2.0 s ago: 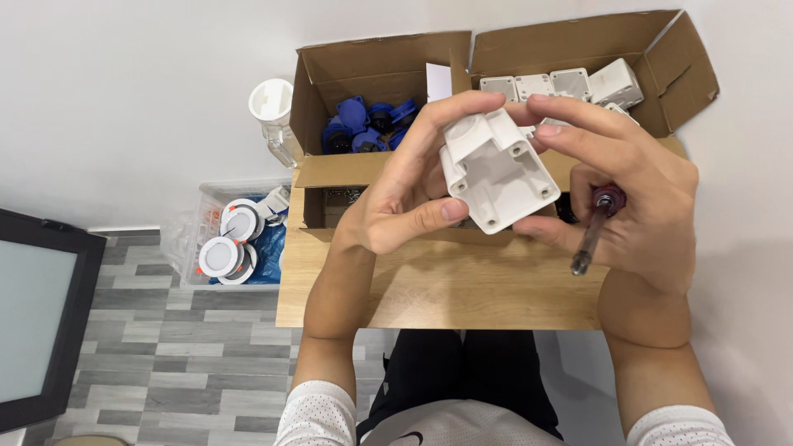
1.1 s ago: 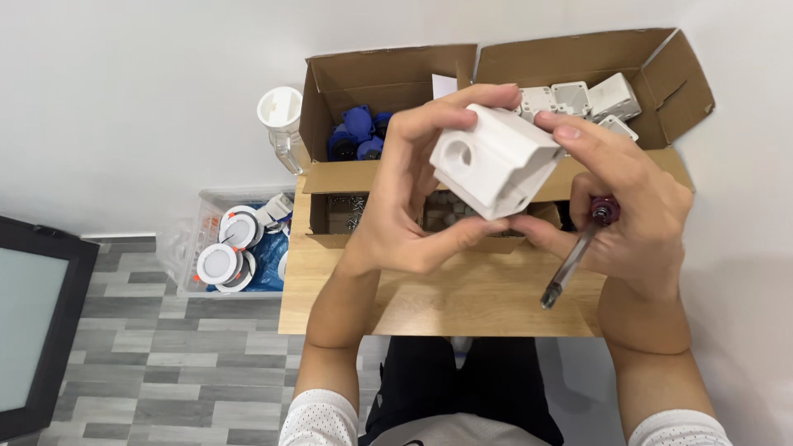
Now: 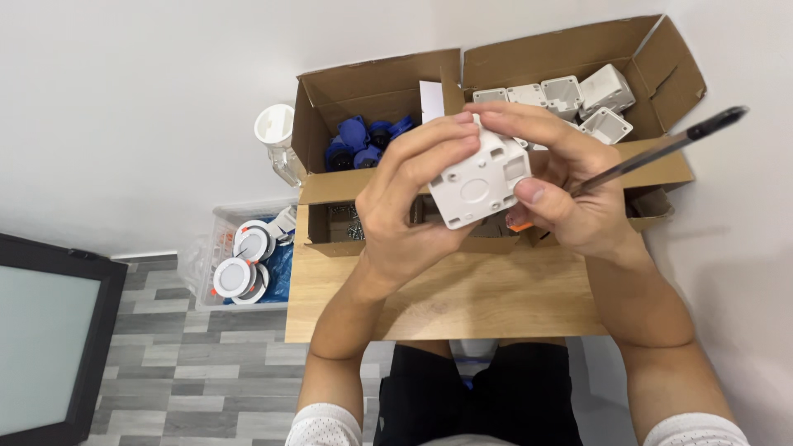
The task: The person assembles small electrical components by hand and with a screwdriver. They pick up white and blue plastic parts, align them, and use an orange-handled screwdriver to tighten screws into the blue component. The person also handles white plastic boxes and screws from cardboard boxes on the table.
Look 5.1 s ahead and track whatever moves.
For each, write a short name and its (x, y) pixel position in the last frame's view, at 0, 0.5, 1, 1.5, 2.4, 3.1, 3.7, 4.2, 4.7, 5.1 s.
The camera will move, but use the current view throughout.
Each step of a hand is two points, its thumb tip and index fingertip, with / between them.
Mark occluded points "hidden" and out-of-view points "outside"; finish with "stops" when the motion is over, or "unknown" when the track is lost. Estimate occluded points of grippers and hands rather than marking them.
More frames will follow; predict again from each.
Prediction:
white plastic junction box: (481, 176) (498, 164) (499, 165) (498, 165) (500, 165) (502, 170) stops
orange-handled screwdriver: (595, 183) (533, 166) (534, 159) (532, 161) (530, 163) (531, 170) stops
left hand: (497, 181)/(472, 142) (483, 151)/(501, 135) (473, 145)/(505, 136) (474, 146)/(504, 135) (484, 151)/(506, 138) (483, 158)/(508, 144) (486, 158)/(507, 145) (484, 159)/(505, 146) stops
right hand: (516, 179)/(488, 121) (495, 173)/(484, 95) (493, 172)/(475, 106) (490, 172)/(473, 106) (490, 176)/(469, 109) (493, 182)/(470, 113) (489, 185)/(466, 116) stops

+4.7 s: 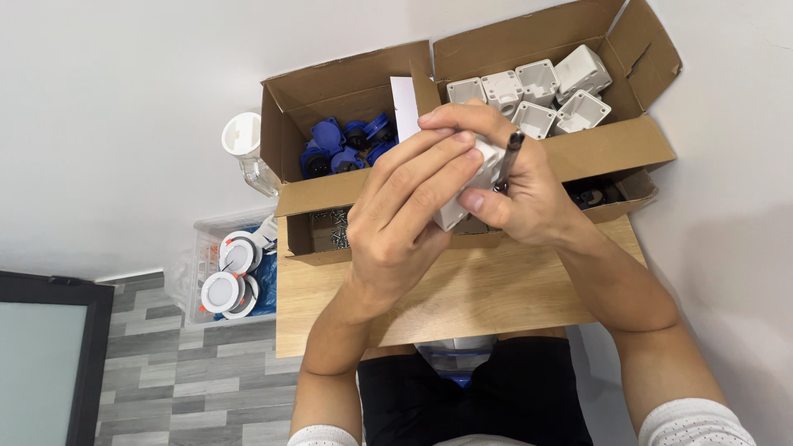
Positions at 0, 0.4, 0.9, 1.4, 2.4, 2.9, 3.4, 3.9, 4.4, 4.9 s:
white plastic junction box: (475, 181) (474, 181) (475, 181) (474, 180) (476, 135) (619, 60) (604, 83) (591, 105) hidden hidden
orange-handled screwdriver: (503, 178) (503, 176) (505, 176) (508, 172) (562, 121) (593, 99) (608, 87) (613, 69) (550, 91) (417, 304)
left hand: (449, 169)/(474, 154) (449, 168)/(474, 156) (449, 167)/(476, 155) (456, 167)/(478, 155) (482, 146)/(453, 105) (479, 153)/(459, 121) (482, 172)/(466, 149) (480, 178)/(464, 156) (278, 200)/(254, 201) (177, 284)/(168, 296)
right hand: (464, 193)/(432, 124) (463, 191)/(431, 122) (464, 189)/(431, 123) (466, 189)/(431, 124) (501, 147)/(489, 86) (598, 72)/(642, 65) (583, 95)/(601, 77) (610, 83)/(584, 89) (526, 114)/(538, 111) (437, 316)/(400, 320)

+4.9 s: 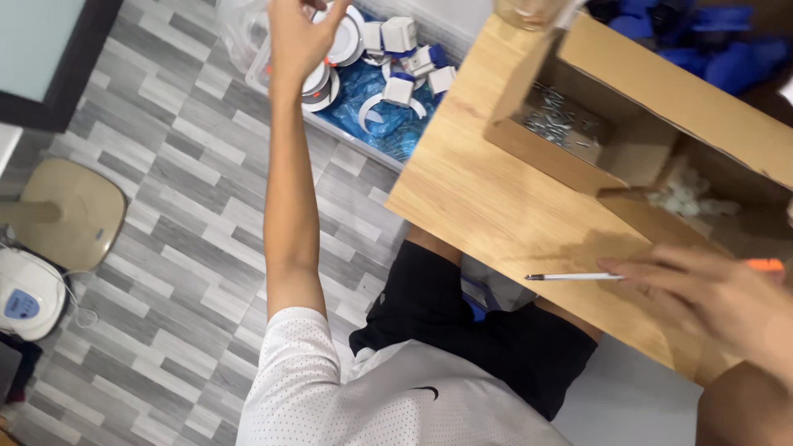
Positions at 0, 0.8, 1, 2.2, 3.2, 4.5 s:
orange-handled screwdriver: (650, 273) (676, 298) (697, 305) (735, 323) stops
white socket box with blue cover: (399, 89) (417, 62) (417, 64) (633, 324) (642, 325) (648, 333)
left hand: outside (436, 79)/(403, 52) (430, 82)/(403, 55) (649, 357)/(679, 333) (641, 340)/(634, 322) (637, 326)/(660, 331)
right hand: (645, 293)/(604, 266) (668, 282)/(664, 285) (694, 286)/(682, 287) (609, 327)/(670, 310) (614, 328)/(675, 311) (607, 326)/(667, 306)

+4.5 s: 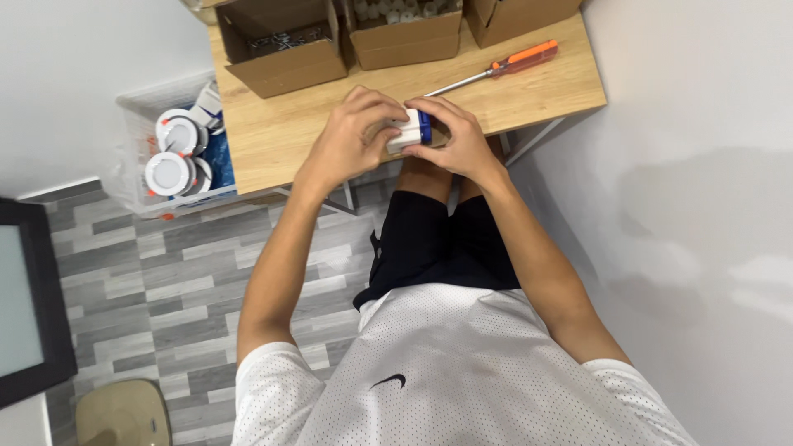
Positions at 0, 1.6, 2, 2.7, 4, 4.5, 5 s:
orange-handled screwdriver: (492, 72) (492, 72) (492, 72) (494, 70) (513, 135) stops
white socket box with blue cover: (409, 129) (393, 118) (396, 114) (400, 105) (378, 101) stops
left hand: (397, 132)/(406, 121) outside/(366, 2) unknown
right hand: (401, 152)/(407, 104) (396, 140)/(410, 73) (491, 87)/(503, 55) (506, 76)/(523, 57) (557, 113)/(561, 109) (551, 112)/(550, 121) (536, 139)/(545, 124)

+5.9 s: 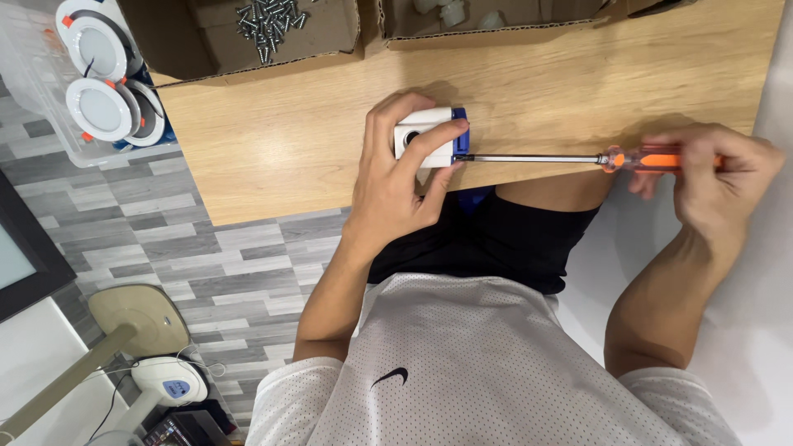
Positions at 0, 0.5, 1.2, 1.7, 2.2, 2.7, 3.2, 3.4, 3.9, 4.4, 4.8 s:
orange-handled screwdriver: (597, 159) (601, 149) (604, 158) (608, 160) (605, 167) (601, 162) (612, 158) (607, 160) (608, 156) (621, 155) (640, 150)
left hand: (456, 156)/(461, 124) (457, 157)/(461, 125) (458, 158)/(462, 125) (460, 156)/(463, 124) (461, 157)/(464, 124) (461, 159)/(464, 126) (459, 159)/(464, 125) (454, 164)/(464, 125) (456, 158)/(463, 124) (469, 155)/(469, 136) (392, 118)/(383, 112)
right hand: (692, 134)/(654, 139) (659, 164)/(680, 129) (665, 182)/(678, 135) (663, 181)/(689, 161) (667, 173)/(679, 148) (689, 167)/(671, 129) (661, 176)/(694, 156) (677, 176)/(679, 135) (658, 173)/(688, 152) (672, 176)/(699, 163) (699, 176)/(725, 163)

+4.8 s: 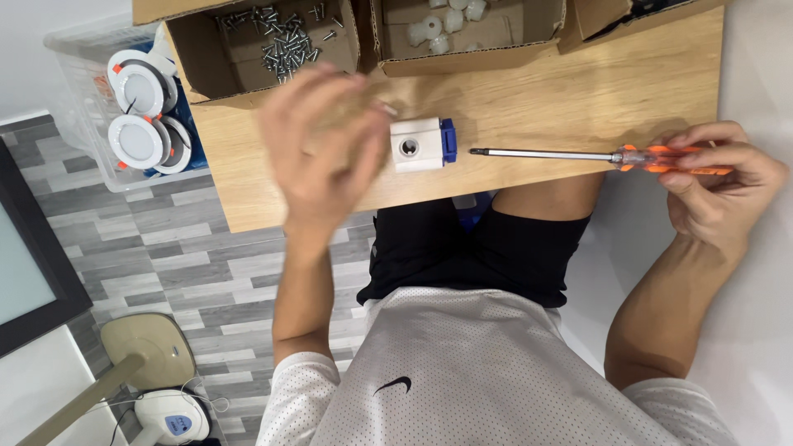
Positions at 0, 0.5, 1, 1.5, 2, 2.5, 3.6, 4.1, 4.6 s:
orange-handled screwdriver: (610, 156) (619, 131) (620, 146) (587, 158) (582, 159) (569, 166) stops
white socket box with blue cover: (423, 144) (423, 144) (428, 153) (425, 153) (425, 156) stops
left hand: (385, 118)/(377, 112) (410, 145)/(390, 119) (456, 178)/(442, 135) (451, 172)/(443, 152) (449, 173)/(444, 151) (457, 183)/(446, 152) stops
right hand: (663, 175)/(685, 163) (675, 169)/(706, 144) (710, 155)/(723, 138) (669, 157)/(673, 146) (660, 152)/(651, 148) (627, 163)/(614, 156) (618, 180)/(632, 163) (628, 163)/(627, 156) (635, 156)/(618, 148)

